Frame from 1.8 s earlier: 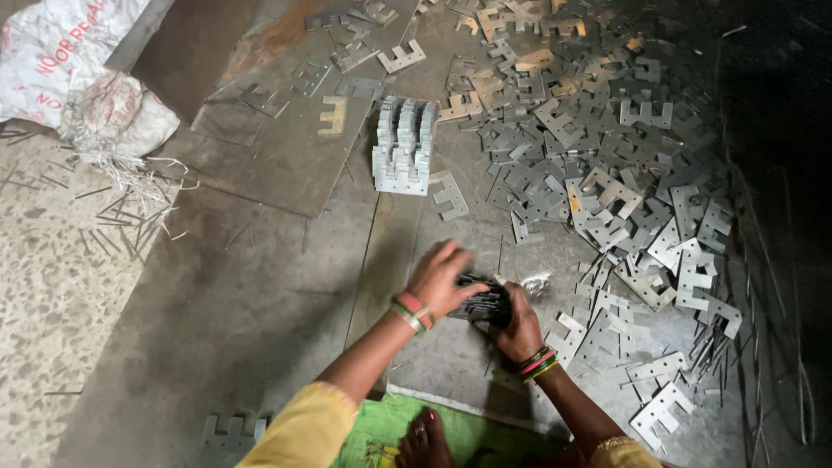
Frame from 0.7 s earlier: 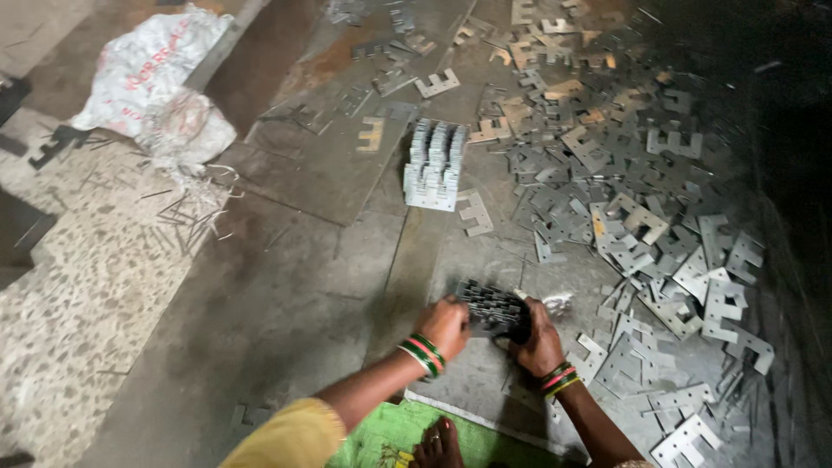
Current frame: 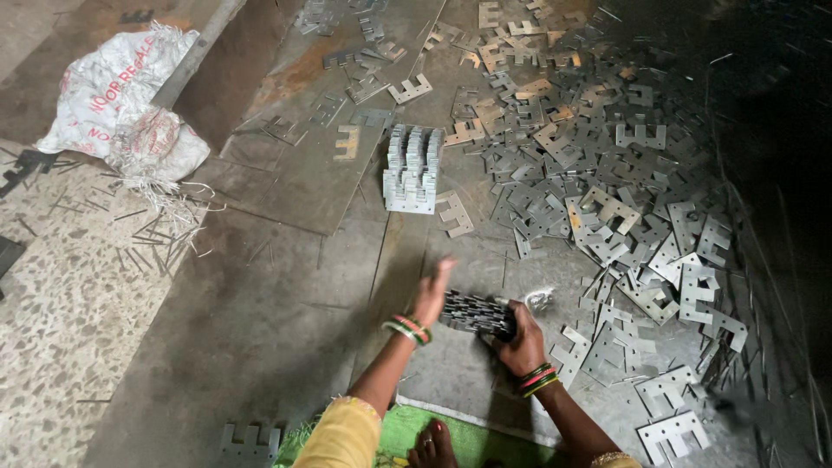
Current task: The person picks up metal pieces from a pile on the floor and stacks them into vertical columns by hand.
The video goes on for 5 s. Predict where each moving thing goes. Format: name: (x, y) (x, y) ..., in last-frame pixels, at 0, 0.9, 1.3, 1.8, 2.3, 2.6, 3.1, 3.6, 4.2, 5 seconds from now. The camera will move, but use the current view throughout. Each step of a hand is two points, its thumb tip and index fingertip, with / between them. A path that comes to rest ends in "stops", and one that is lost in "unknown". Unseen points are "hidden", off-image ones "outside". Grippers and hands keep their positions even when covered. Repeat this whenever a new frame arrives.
thick dark stack of E-shaped metal plates: (477, 315) (486, 318) (500, 322) (472, 298) (406, 188) (407, 176) (410, 187) stops
long thin metal tongs: (783, 353) (783, 353) (783, 353) hidden hidden hidden hidden (796, 312) (625, 171) (666, 287)
single E-shaped metal plate: (454, 213) (454, 213) (454, 213) (454, 213) (454, 213) (464, 221) (471, 220) hidden hidden hidden
left hand: (452, 269)/(460, 257) (482, 315)/(473, 281) (474, 330)/(487, 302) (448, 306)/(456, 279) (400, 218)/(407, 171) (411, 203)/(375, 134) (414, 206)/(384, 146) (512, 301)/(495, 247) (499, 318)/(473, 271) (498, 318)/(455, 265)
right hand: (484, 335)/(500, 303) (485, 334)/(507, 290) (497, 351)/(514, 295) (479, 317)/(487, 278) (448, 248)/(453, 209) (458, 255)/(468, 226) (494, 253)/(505, 216) (761, 337)/(804, 327) (625, 206)/(633, 196) (671, 342)/(681, 319)

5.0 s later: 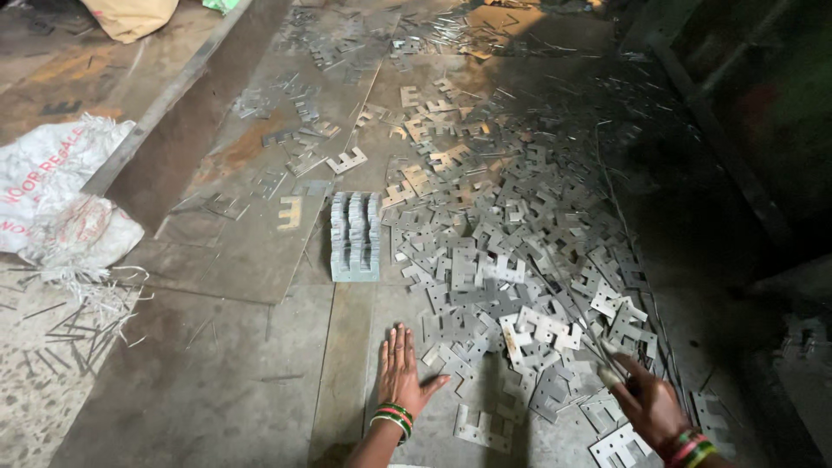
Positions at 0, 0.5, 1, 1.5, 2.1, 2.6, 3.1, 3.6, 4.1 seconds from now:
long thin metal tongs: (581, 325) (423, 206) (559, 325) (515, 321) (635, 307) (593, 370) (659, 365) (642, 379) (642, 379)
left hand: (449, 376)/(402, 330) (443, 381)/(396, 331) (444, 381)/(398, 331) (445, 383)/(393, 330) (515, 408)/(456, 351) (521, 409)/(460, 354) (497, 396)/(455, 352) (441, 334)/(399, 330) (417, 374)/(432, 365)
right hand: (600, 375)/(605, 353) (444, 241)/(446, 234) (611, 373)/(597, 348) (540, 348)/(531, 330) (664, 345)/(664, 329) (590, 418)/(599, 380) (638, 402)/(656, 370) (530, 374)/(535, 352) (530, 357)/(529, 348)

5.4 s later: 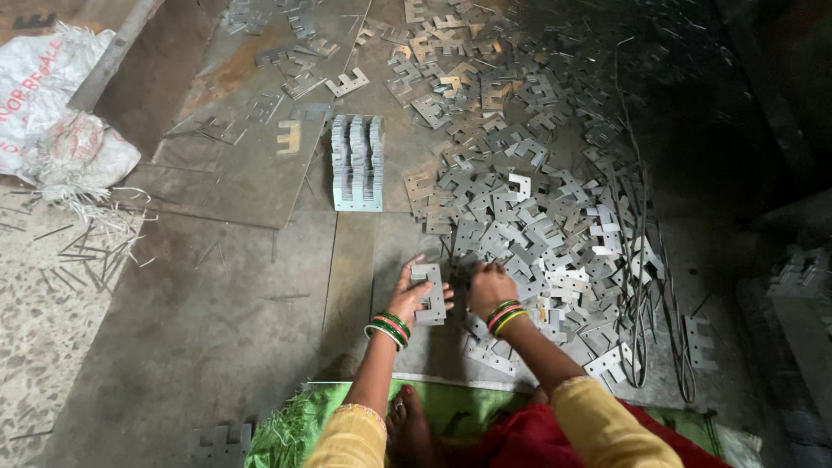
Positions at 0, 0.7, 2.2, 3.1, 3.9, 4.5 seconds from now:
left hand: (432, 284)/(428, 263) (418, 263)/(424, 255) (393, 261)/(431, 264) (391, 262)/(416, 258) (400, 275)/(428, 277) (428, 288)/(420, 267)
right hand: (482, 281)/(485, 268) (504, 271)/(497, 257) (474, 333)/(471, 309) (461, 354)/(475, 332) (477, 310)/(477, 295) (483, 320)/(489, 298)

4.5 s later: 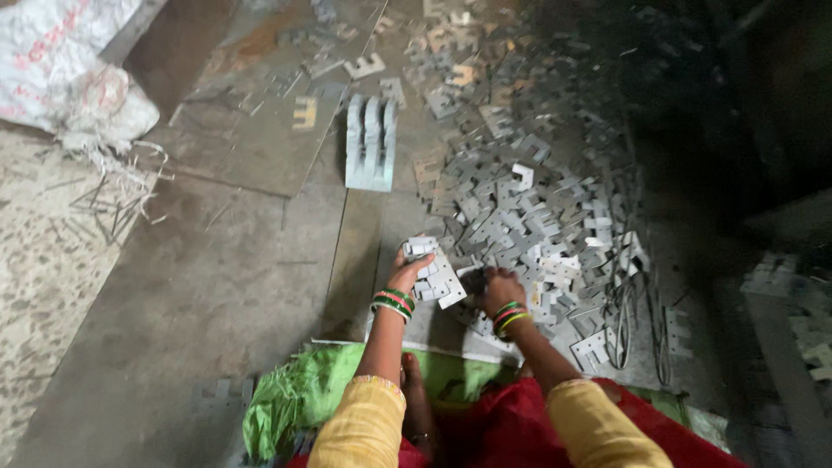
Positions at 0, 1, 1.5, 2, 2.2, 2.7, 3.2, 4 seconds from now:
loose bunch of silver E-shaped metal plates: (434, 272) (425, 276) (425, 280) (435, 283) (423, 285) (426, 282) (450, 281) (462, 286)
left hand: (433, 258)/(426, 238) (402, 245)/(435, 254) (396, 253)/(418, 248) (406, 256)/(433, 262) (387, 255)/(428, 255) (406, 255)/(420, 253) (424, 250)/(450, 253) (449, 254)/(467, 258)
right hand: (481, 293)/(489, 273) (476, 290)/(484, 276) (465, 289)/(481, 271) (470, 266)/(478, 253) (475, 306)/(478, 299) (497, 282)/(495, 279) (541, 284)/(515, 272) (538, 272)/(520, 261)

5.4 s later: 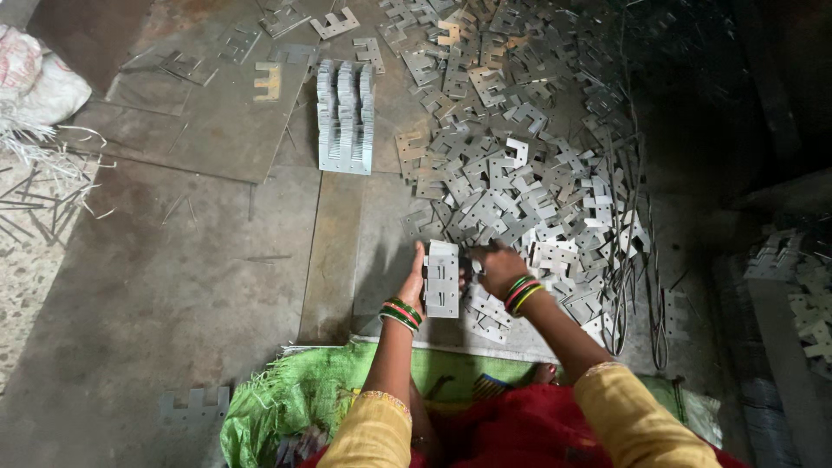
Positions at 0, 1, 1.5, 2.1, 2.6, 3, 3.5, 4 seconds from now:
loose bunch of silver E-shaped metal plates: (442, 278) (435, 280) (437, 283) (434, 281) (450, 281) (452, 289) stops
left hand: (415, 243)/(455, 259) (417, 248)/(454, 269) (417, 249)/(451, 265) (418, 251)/(440, 258) (441, 260)/(444, 256) (453, 267)/(459, 267) (460, 270)/(467, 272) (456, 265)/(465, 273)
right hand: (483, 275)/(473, 253) (495, 312)/(499, 284) (481, 286)/(488, 274) (502, 274)/(499, 256) (568, 274)/(562, 245) (563, 280)/(561, 247) (569, 252)/(572, 238) (559, 275)/(570, 265)

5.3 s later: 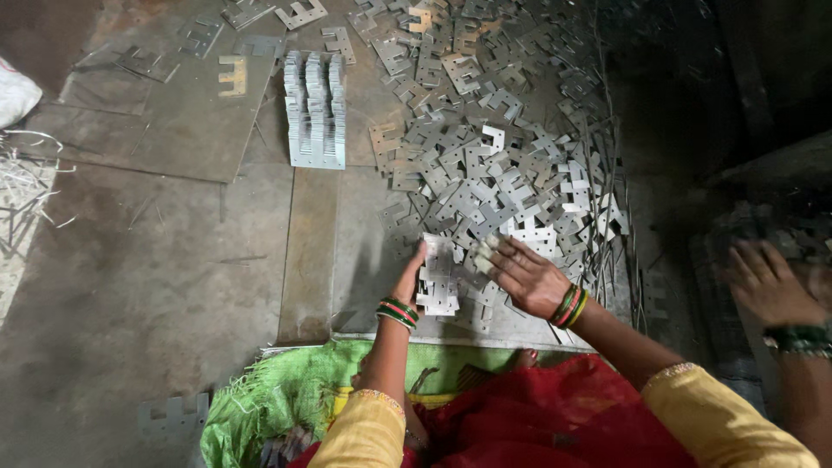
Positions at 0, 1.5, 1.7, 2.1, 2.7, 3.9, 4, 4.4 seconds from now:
loose bunch of silver E-shaped metal plates: (438, 276) (423, 268) (429, 272) stops
left hand: (428, 250)/(445, 255) (419, 250)/(428, 247) (397, 241)/(431, 248) (423, 251)/(440, 250) (401, 241)/(436, 252) (424, 260)/(429, 254) (424, 260)/(428, 250) (414, 250)/(426, 248)
right hand: (509, 267)/(488, 257) (480, 265)/(480, 254) (472, 255)/(478, 236) (500, 280)/(500, 253) (506, 234)/(500, 213) (491, 261)/(491, 247) (495, 246)/(494, 236) (489, 253)/(497, 231)

